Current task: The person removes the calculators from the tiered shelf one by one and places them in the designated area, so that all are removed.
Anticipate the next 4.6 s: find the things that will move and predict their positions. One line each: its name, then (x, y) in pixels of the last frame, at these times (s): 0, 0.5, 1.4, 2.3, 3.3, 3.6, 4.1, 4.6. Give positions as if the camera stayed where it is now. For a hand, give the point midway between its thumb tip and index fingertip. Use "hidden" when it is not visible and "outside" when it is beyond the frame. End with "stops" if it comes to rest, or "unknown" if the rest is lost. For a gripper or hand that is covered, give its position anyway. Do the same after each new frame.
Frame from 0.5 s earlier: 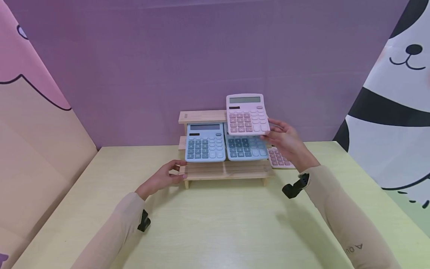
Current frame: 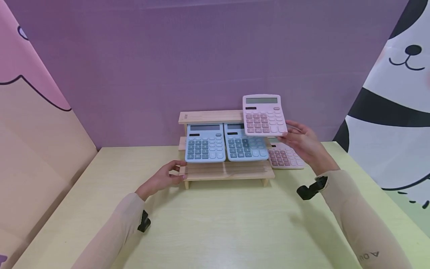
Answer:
pink calculator: (264, 115) (281, 118) (301, 131) (313, 146) (324, 152) stops
right hand: (288, 127) (304, 130) (323, 142) (335, 156) (345, 161) (342, 161) stops

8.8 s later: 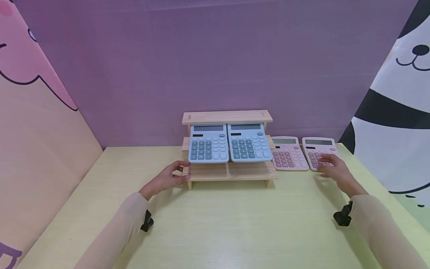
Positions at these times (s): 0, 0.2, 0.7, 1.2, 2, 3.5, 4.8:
right hand: (321, 160) (316, 160) (305, 161) (293, 160) (275, 157) (273, 151) (276, 155)

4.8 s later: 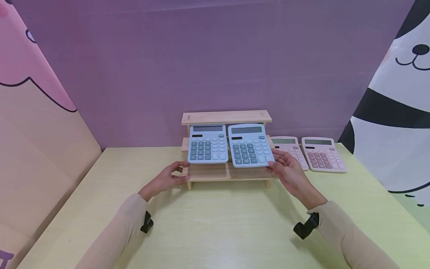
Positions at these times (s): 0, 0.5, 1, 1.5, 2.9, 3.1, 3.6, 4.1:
blue calculator: (251, 146) (252, 145) (260, 144) (269, 147) (302, 153) (304, 157) (303, 167) (300, 174)
right hand: (275, 155) (277, 155) (284, 155) (295, 157) (329, 166) (331, 170) (330, 178) (328, 184)

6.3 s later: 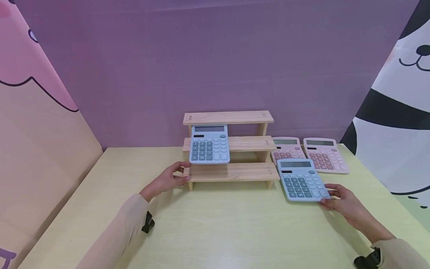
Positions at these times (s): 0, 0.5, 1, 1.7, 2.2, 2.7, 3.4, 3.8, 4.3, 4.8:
right hand: (327, 191) (327, 191) (326, 191) (326, 191) (328, 188) (326, 179) (303, 172) (286, 169) (265, 169) (251, 166)

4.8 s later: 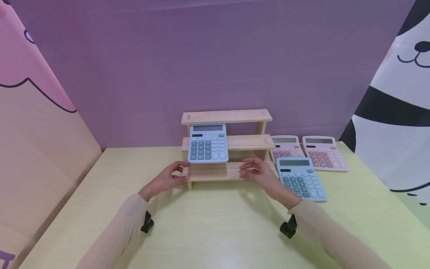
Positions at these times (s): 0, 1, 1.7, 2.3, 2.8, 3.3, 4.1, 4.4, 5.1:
blue calculator: (208, 143) (208, 143) (208, 143) (208, 144) (210, 145) (211, 146) (213, 146) (219, 147) (237, 146)
right hand: (249, 166) (234, 155) (232, 153) (233, 155) (234, 156) (236, 157) (239, 157) (245, 158) (263, 158)

